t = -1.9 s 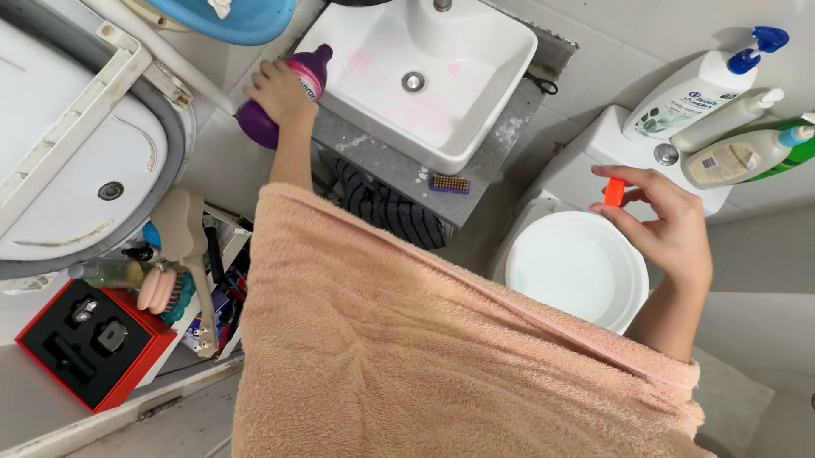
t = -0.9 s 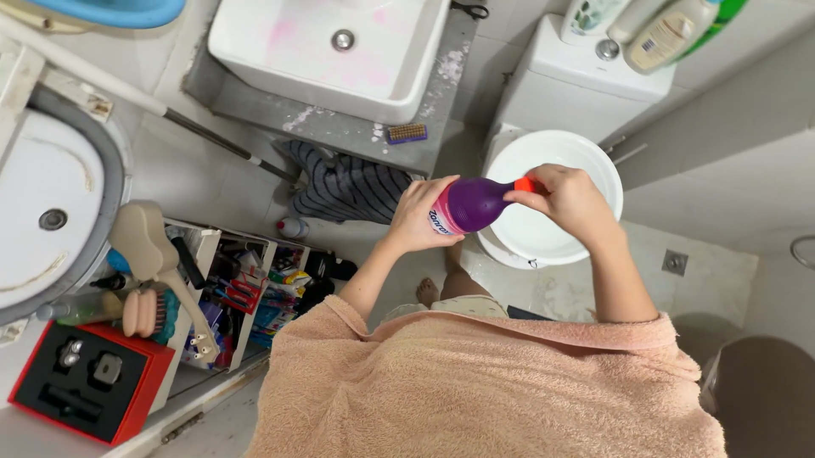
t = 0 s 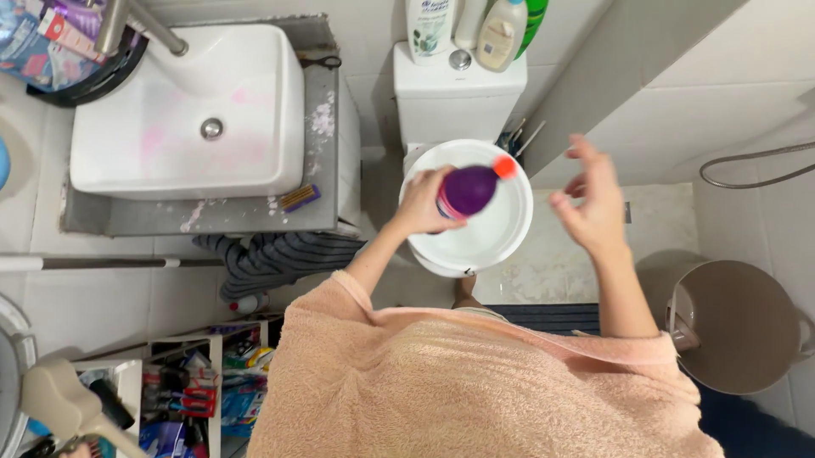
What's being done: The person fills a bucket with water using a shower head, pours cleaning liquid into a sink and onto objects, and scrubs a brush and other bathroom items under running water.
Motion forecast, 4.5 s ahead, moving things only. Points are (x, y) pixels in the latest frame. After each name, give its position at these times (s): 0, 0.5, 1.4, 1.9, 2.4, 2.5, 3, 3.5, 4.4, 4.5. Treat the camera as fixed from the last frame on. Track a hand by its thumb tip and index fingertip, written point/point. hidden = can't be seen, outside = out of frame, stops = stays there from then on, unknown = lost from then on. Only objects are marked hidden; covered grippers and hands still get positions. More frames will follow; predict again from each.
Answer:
purple bleach bottle: (467, 191) (435, 106) (467, 79) (506, 49) stops
orange bottle cap: (504, 167) (493, 47) (542, 16) (530, 15) stops
purple scrub brush: (299, 197) (299, 197) (299, 197) (299, 197) (320, 229) (329, 215) (677, 153) outside outside outside
left hand: (463, 223)/(451, 165) (464, 113)/(416, 96) (469, 106)/(428, 80) (320, 176)/(312, 160) (321, 232)/(299, 219) (326, 219)/(300, 210) (502, 83)/(494, 76) (743, 129)/(738, 124) outside outside
right hand: (552, 195)/(578, 148) (755, 180)/(767, 169) (731, 168)/(732, 164) (685, 174)/(693, 162) (678, 202)/(676, 193) (686, 226)/(686, 215) (798, 392)/(801, 384) outside outside outside

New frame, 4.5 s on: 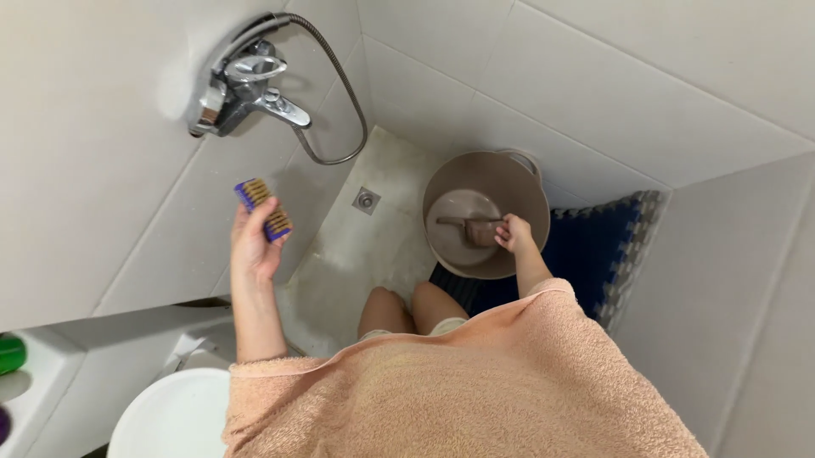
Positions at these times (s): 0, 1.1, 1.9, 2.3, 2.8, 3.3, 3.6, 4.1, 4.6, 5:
purple scrub brush: (262, 210) (354, 189) (334, 199) (323, 197) (235, 263) outside outside outside outside outside
brown water dipper: (480, 232) (480, 232) (480, 226) (470, 203) (419, 148) (231, 340) outside outside outside outside
left hand: (274, 200)/(265, 191) (343, 203)/(334, 200) (325, 210)/(317, 208) (322, 209)/(312, 206) (278, 232)/(265, 229) outside outside outside outside outside
right hand: (505, 212)/(504, 213) (454, 220)/(449, 227) (475, 201)/(469, 206) (465, 195)/(471, 206) (413, 189)/(434, 180) (282, 334)/(289, 334) (221, 433)/(228, 434) outside (117, 382)/(93, 350) (194, 208)/(133, 177)

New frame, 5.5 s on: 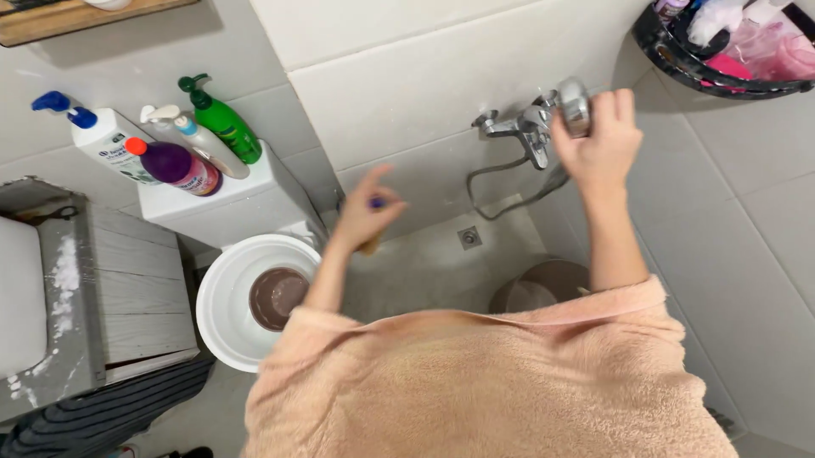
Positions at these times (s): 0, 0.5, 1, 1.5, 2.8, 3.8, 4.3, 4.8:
purple scrub brush: (373, 229) (429, 248) (414, 259) (415, 259) (170, 423) (126, 394) (111, 369) (88, 344)
chrome shower head: (573, 104) (432, 153) (409, 177) (418, 176) (90, 356) (55, 326) (45, 297) outside
chrome faucet lever: (535, 123) (535, 123) (546, 107) hidden hidden hidden hidden (533, 188)
left hand: (398, 210)/(389, 178) (464, 223)/(462, 219) (448, 230)/(441, 229) (447, 233)/(432, 231) (163, 378)/(168, 371) (96, 352)/(90, 347) (84, 331)/(70, 323) (49, 304)/(31, 302)
right hand: (556, 114)/(584, 104) (570, 125)/(576, 86) (545, 112)/(548, 101) (525, 141)/(544, 102) (196, 388)/(195, 373) (86, 294)/(84, 296) (88, 241)/(71, 238) (439, 144)/(440, 138)

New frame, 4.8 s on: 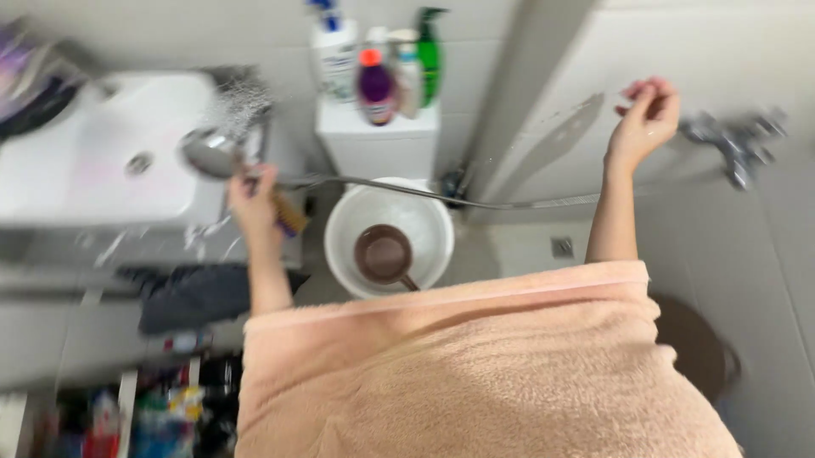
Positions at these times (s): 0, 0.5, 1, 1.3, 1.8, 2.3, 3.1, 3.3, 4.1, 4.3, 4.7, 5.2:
purple scrub brush: (285, 214) (272, 214) (270, 223) (285, 224) (278, 223) (287, 198) (283, 186) (272, 187) (347, 271) (372, 299) (262, 218) (284, 245)
chrome shower head: (210, 153) (194, 160) (206, 156) (231, 151) (228, 154) (248, 122) (254, 112) (247, 109) (220, 116) (217, 115) (193, 147) (242, 161)
chrome faucet lever: (744, 142) (721, 95) (691, 153) hidden hidden hidden hidden hidden hidden hidden hidden hidden
left hand: (270, 170)/(254, 166) (255, 173)/(242, 174) (263, 181)/(249, 177) (279, 179)/(269, 175) (274, 181)/(268, 177) (286, 150)/(278, 153) (292, 143)/(285, 139) (285, 146)/(279, 141) (414, 244)/(404, 225) (423, 286)/(430, 266) (248, 168)/(243, 168) (286, 190)/(281, 194)
right hand: (641, 91)/(644, 85) (755, 97)/(723, 108) (566, 69)/(571, 63) (260, 103)/(253, 96) (251, 88)/(263, 104) (241, 157)/(218, 142) (286, 319)/(259, 306) (290, 173)/(283, 137) (272, 166)/(282, 159) (267, 168)/(277, 161) (271, 183)/(267, 172) (189, 88)/(183, 111)

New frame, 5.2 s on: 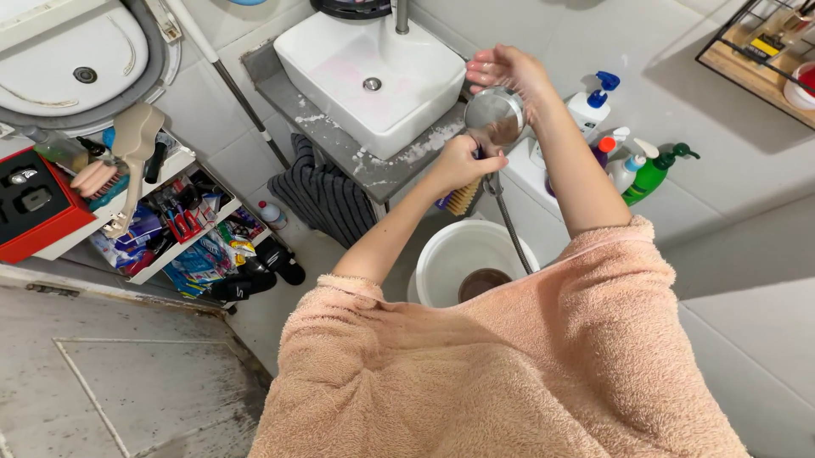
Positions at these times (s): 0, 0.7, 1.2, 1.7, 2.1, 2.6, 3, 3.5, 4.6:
purple scrub brush: (461, 196) (459, 156) (456, 157) (456, 167) (451, 173) (469, 174) (475, 191) (479, 188) (455, 52)
chrome shower head: (494, 118) (458, 65) (456, 68) (470, 74) (471, 81) (487, 83) (467, 122) (463, 117) hidden
left hand: (502, 160)/(493, 160) (486, 112)/(480, 114) (483, 114)/(476, 118) (495, 130)/(492, 125) (496, 141)/(493, 135) (506, 129)/(498, 131) (490, 149)/(476, 145) (486, 140)/(484, 144) outside/(410, 14)
right hand: (501, 47)/(480, 58) (499, 115)/(485, 98) (490, 83)/(479, 94) (493, 94)/(489, 101) (489, 106)/(482, 101) (500, 110)/(488, 97) (485, 141)/(479, 129) (475, 144)/(462, 120) (536, 59)/(527, 55)

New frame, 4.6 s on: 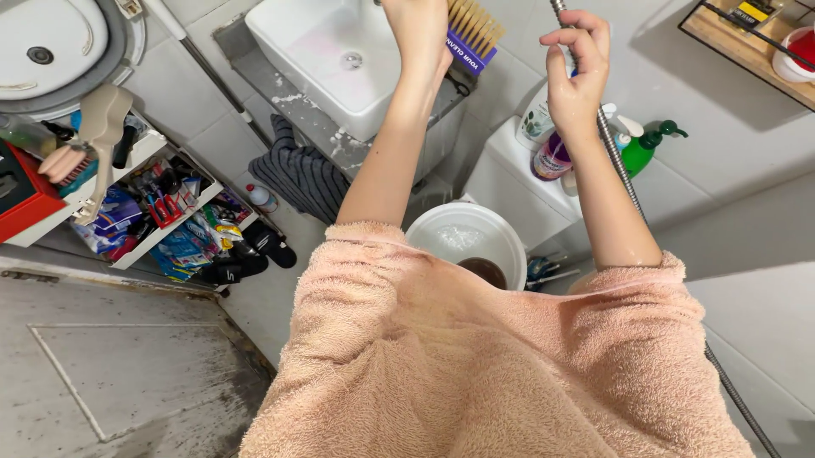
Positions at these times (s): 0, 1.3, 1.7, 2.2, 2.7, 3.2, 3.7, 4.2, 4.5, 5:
purple scrub brush: (471, 36) (462, 165) (464, 165) (439, 171) (438, 168) (453, 174) (457, 183) (457, 177) (467, 184) (495, 213)
chrome shower head: hidden outside outside outside outside outside outside outside outside (514, 147)
left hand: outside (477, 121)/(476, 128) (479, 118)/(478, 125) (451, 128)/(453, 132) (447, 123)/(452, 128) (458, 125)/(463, 130) (463, 137)/(469, 142) (467, 128)/(472, 133) (497, 134)/(491, 116) (528, 176)/(519, 176)
right hand: (555, 49)/(546, 44) (584, 33)/(592, 36) (601, 2)/outside outside outside outside (561, 15)/(566, 2) outside (550, 53)/(559, 52) (554, 219)/(549, 182)

